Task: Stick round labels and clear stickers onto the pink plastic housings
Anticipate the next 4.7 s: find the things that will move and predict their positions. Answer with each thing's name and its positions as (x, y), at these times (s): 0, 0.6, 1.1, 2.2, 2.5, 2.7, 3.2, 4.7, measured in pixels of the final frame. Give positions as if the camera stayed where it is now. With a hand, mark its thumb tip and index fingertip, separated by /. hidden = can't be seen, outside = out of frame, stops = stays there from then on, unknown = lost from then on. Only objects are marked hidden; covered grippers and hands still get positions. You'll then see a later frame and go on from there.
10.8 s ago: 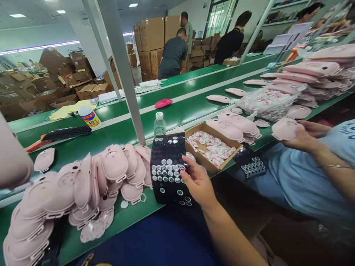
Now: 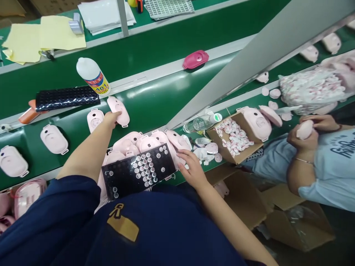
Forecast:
black sheet of round labels: (139, 172) (155, 164) (159, 179) (144, 151) stops
pink plastic housing: (118, 111) (154, 194) (165, 224) (144, 174) stops
left hand: (124, 111)/(120, 111) (130, 198)/(144, 188) (136, 220)/(159, 208) (143, 176)/(143, 166) (143, 176)/(144, 168) (143, 175)/(144, 167) (143, 175)/(145, 162) (143, 177)/(144, 167)
right hand: (179, 162)/(177, 155) (168, 163)/(163, 159) (162, 186)/(163, 182) (165, 169)/(161, 168) (165, 169)/(165, 168) (165, 168)/(165, 168) (164, 168)/(164, 169) (162, 165)/(162, 150)

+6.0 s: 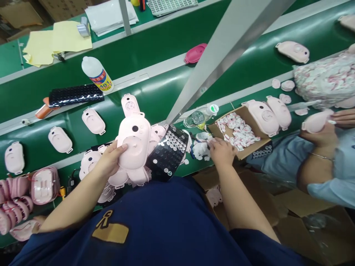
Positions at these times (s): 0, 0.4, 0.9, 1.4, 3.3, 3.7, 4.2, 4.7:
pink plastic housing: (133, 142) (142, 149) (133, 152) (129, 151) (121, 104) stops
pink plastic housing: (93, 121) (93, 121) (93, 121) (93, 121) (108, 113) (111, 114) (118, 108) (135, 127)
round black label: (135, 129) (149, 131) (146, 133) (146, 133) hidden hidden hidden hidden
clear round sticker: hidden (161, 155) (155, 149) (156, 150) (128, 112) (128, 112) hidden hidden
clear round sticker: hidden hidden hidden hidden (214, 144) (213, 143) (176, 135) (153, 137)
left hand: (130, 144)/(132, 139) (141, 149)/(147, 138) (139, 156)/(142, 139) (138, 158)/(142, 141) (123, 108)/(123, 109) (113, 115)/(107, 115) (123, 117)/(115, 109) (143, 145)/(138, 128)
right hand: (213, 144)/(210, 143) (167, 160)/(157, 158) (151, 156)/(145, 151) (151, 153)/(147, 144) (214, 149)/(213, 145) (216, 145)/(214, 144) (179, 132)/(171, 128) (149, 139)/(142, 136)

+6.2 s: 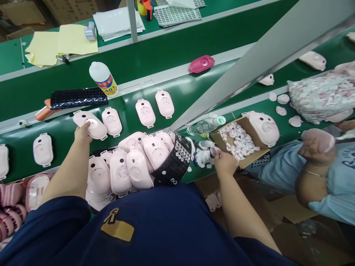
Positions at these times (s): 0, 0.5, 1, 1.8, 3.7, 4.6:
pink plastic housing: (90, 125) (119, 134) (150, 151) (148, 161) (106, 126) (106, 126)
pink plastic housing: (43, 149) (43, 149) (43, 149) (43, 149) (51, 126) (146, 168)
clear round sticker: (215, 151) (229, 144) (157, 154) (153, 161) (106, 127) (106, 127)
clear round sticker: hidden hidden hidden hidden (213, 150) (157, 159)
left hand: (89, 116)/(88, 115) (114, 140)/(115, 126) (150, 166)/(144, 140) (147, 169)/(146, 146) (60, 128)/(57, 120) (147, 175)/(145, 147)
right hand: (218, 154)/(216, 153) (234, 146)/(229, 145) (157, 166)/(154, 159) (156, 166)/(152, 157) (212, 154)/(210, 153) (159, 168)/(152, 165)

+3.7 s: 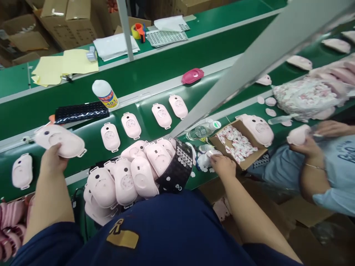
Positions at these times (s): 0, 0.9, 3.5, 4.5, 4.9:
pink plastic housing: (60, 140) (156, 169) (103, 142) stops
pink plastic housing: (22, 171) (22, 171) (39, 147) (145, 184) (147, 200)
clear round sticker: (214, 154) (160, 167) (103, 143) stops
clear round sticker: hidden hidden (210, 155) (151, 178) (155, 187)
left hand: (67, 142)/(63, 134) (154, 181)/(150, 154) (47, 142)/(45, 135) (144, 182)/(144, 164) (143, 189)/(146, 170)
right hand: (213, 158)/(211, 157) (165, 173)/(158, 172) (214, 156)/(212, 156) (158, 181)/(150, 179) (166, 187)/(158, 185)

